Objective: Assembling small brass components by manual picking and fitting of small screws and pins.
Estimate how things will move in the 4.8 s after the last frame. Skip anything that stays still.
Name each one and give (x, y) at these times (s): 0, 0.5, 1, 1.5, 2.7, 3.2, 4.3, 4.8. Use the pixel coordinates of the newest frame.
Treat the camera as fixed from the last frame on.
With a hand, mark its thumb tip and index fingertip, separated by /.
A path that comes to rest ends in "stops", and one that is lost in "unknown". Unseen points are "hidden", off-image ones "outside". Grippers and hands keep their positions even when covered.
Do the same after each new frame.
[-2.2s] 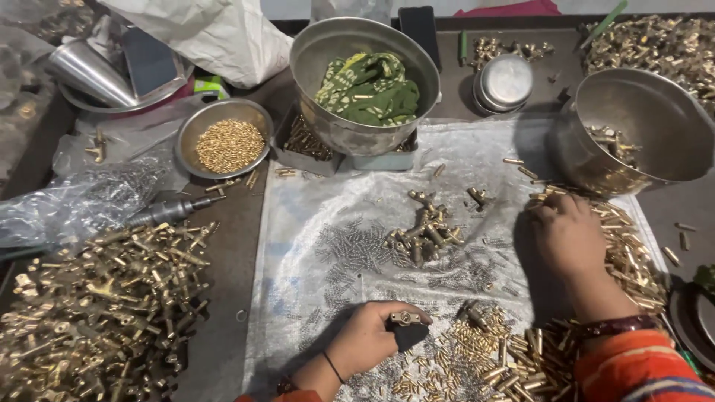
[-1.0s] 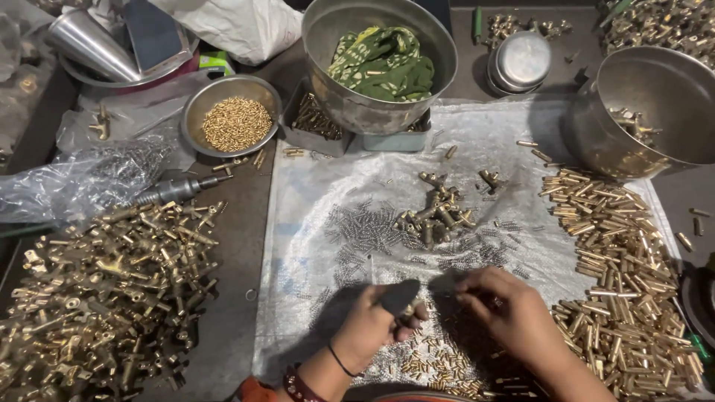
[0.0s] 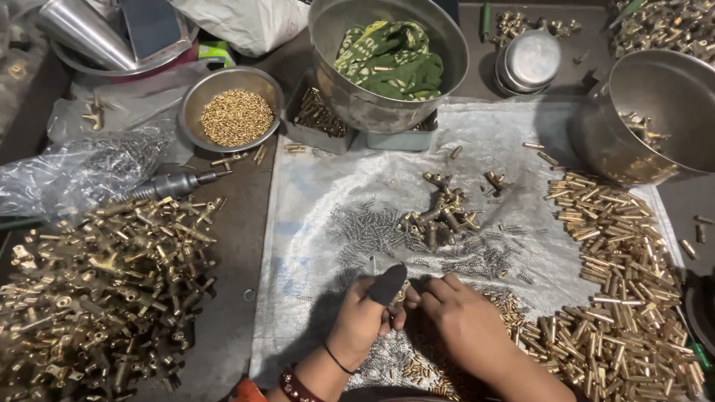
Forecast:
handful of brass fittings: (398, 295) (404, 298) (405, 300) (412, 312) (403, 294) (411, 309) (402, 293) (408, 293)
left hand: (395, 273)/(411, 300) (395, 271)/(412, 304) (395, 277)/(404, 304) (409, 291)/(422, 314) (415, 311)/(424, 302) (421, 323)/(428, 311) (417, 308)/(425, 300) (418, 307)/(422, 299)
right hand: (436, 321)/(428, 300) (435, 310)/(435, 297) (424, 316)/(426, 302) (425, 326)/(430, 313) (440, 299)/(434, 277) (426, 310)/(430, 298) (544, 243)/(542, 230) (555, 204)/(558, 194)

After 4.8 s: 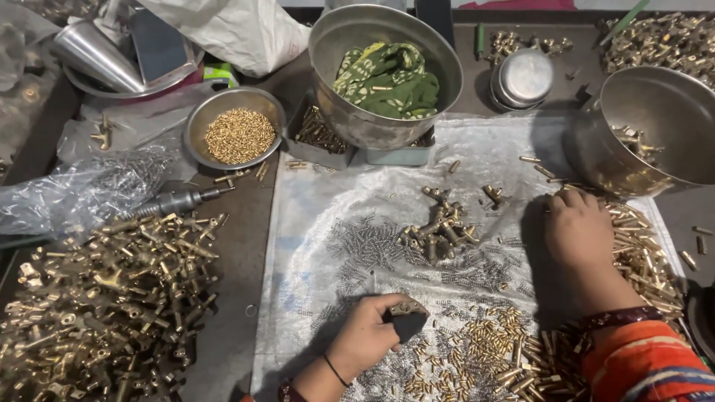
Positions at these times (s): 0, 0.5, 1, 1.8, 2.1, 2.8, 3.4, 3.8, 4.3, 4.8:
handful of brass fittings: (408, 307) (408, 313) (412, 312) (409, 332) (388, 322) (390, 325) (396, 329) (398, 329) (396, 325) (400, 333)
left hand: (417, 321)/(422, 313) (418, 331)/(428, 319) (425, 326)/(428, 324) (415, 319)/(423, 332) (387, 282)/(402, 322) (385, 286)/(400, 309) (397, 295)/(411, 326) (401, 296)/(412, 326) (397, 290)/(408, 315) (404, 299)/(416, 328)
right hand: (552, 215)/(554, 205) (550, 222)/(540, 206) (455, 298)/(450, 287) (446, 323)/(446, 293) (438, 330)/(437, 311) (412, 334)/(413, 318) (414, 341)/(418, 328) stops

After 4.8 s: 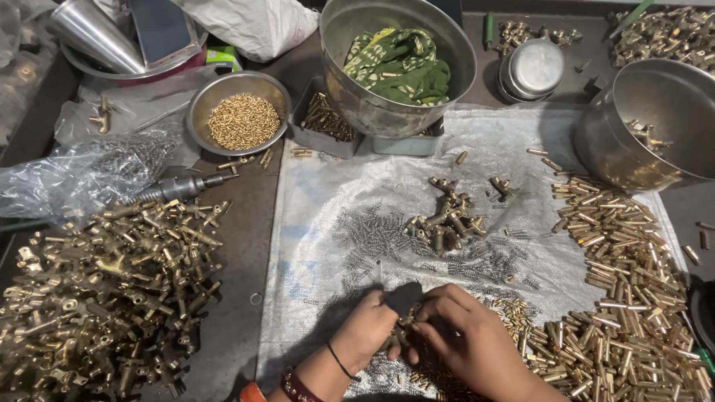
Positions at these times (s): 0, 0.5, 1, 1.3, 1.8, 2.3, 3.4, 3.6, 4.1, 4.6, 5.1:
handful of brass fittings: (404, 322) (390, 318) (399, 288) (406, 291) (401, 297) (406, 309) (413, 316) (411, 315) (407, 315) (389, 311) (389, 318)
left hand: (409, 288)/(420, 317) (403, 286)/(411, 295) (416, 295)/(420, 295) (421, 300)/(427, 284) (426, 307)/(431, 289) (429, 319)/(424, 308) (431, 330)/(433, 329) (426, 314)/(430, 325) (409, 287)/(418, 307) (391, 269)/(409, 301) (395, 277)/(404, 295)
right hand: (421, 331)/(425, 320) (439, 251)/(443, 228) (458, 296)/(448, 271) (444, 292)/(449, 278) (433, 294)/(433, 283) (569, 238)/(562, 218) (433, 316)/(427, 300) (439, 324)/(434, 301) (454, 332)/(449, 311) (440, 290)/(437, 277) (409, 316)/(411, 302)

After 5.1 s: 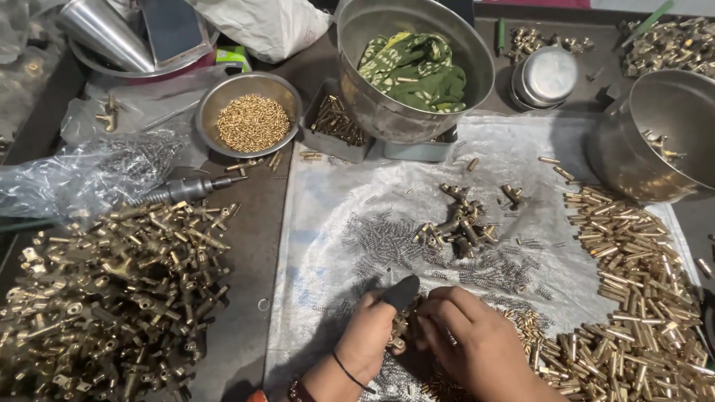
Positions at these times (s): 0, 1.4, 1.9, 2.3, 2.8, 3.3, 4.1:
handful of brass fittings: (401, 326) (410, 340) (417, 348) (418, 319) (395, 308) (397, 324) (402, 332)
left hand: (407, 285)/(416, 303) (420, 292)/(442, 301) (427, 301)/(453, 319) (435, 318)/(430, 312) (394, 266)/(413, 299) (406, 281)/(417, 302) (418, 293)/(427, 319)
right hand: (424, 325)/(426, 311) (435, 319)/(428, 301) (437, 325)/(426, 326) (468, 319)/(463, 305) (460, 353)/(447, 330) (428, 324)/(431, 309) (429, 340)/(433, 326)

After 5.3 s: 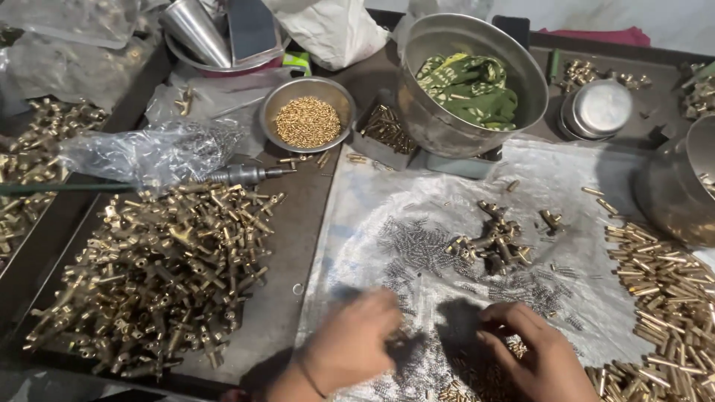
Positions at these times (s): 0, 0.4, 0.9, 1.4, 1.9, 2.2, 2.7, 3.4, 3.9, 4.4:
T-shaped brass fitting: hidden hidden hidden hidden (454, 292) (418, 285) (425, 290) (444, 320) (447, 317) (444, 311)
left hand: (389, 337)/(389, 316) (158, 225)/(136, 201) (493, 366)/(499, 342) (441, 305)/(446, 306) (452, 320)/(455, 301) (441, 299)/(441, 292) (441, 301)/(441, 292) (451, 333)/(453, 319) (457, 331)/(454, 320) (455, 326)/(453, 314)
right hand: (482, 341)/(483, 317) (474, 347)/(479, 325) (499, 327)/(491, 306) (527, 271)/(541, 250) (499, 298)/(503, 271) (504, 300)/(506, 282) (547, 248)/(550, 238) (456, 322)/(461, 314) (523, 291)/(523, 280) (613, 271)/(622, 266)

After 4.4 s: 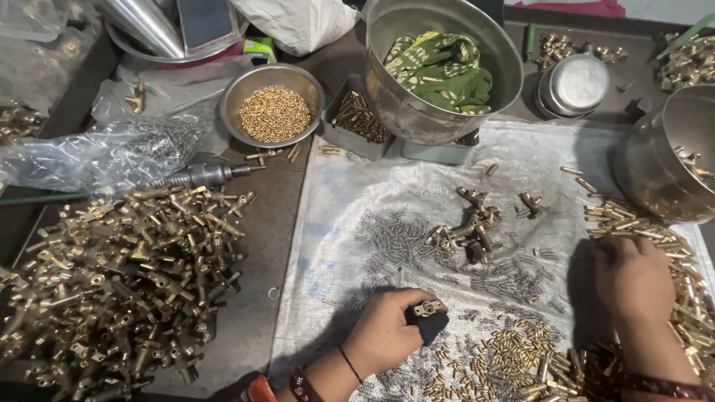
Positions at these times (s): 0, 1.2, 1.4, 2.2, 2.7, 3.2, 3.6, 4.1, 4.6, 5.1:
T-shaped brass fitting: (429, 308) hidden hidden (414, 319) (416, 331) hidden hidden hidden hidden hidden
T-shaped brass fitting: hidden hidden hidden hidden hidden hidden (410, 297) (459, 382) (441, 388) (454, 368)
left hand: (441, 323)/(439, 310) (438, 324)/(441, 334) (429, 296)/(434, 318) (413, 282)/(420, 309) (426, 299)/(436, 319) (429, 315)/(446, 312) (425, 318)/(434, 305) (453, 401)/(474, 385) outside (451, 387)/(463, 380)
right hand: (597, 253)/(606, 247) (460, 334)/(455, 314) (471, 353)/(462, 335) (436, 322)/(435, 310) (447, 312)/(454, 298) (498, 248)/(509, 237) (486, 277)/(488, 257) (439, 289)/(434, 273) (393, 297)/(391, 281) (436, 306)/(433, 287)

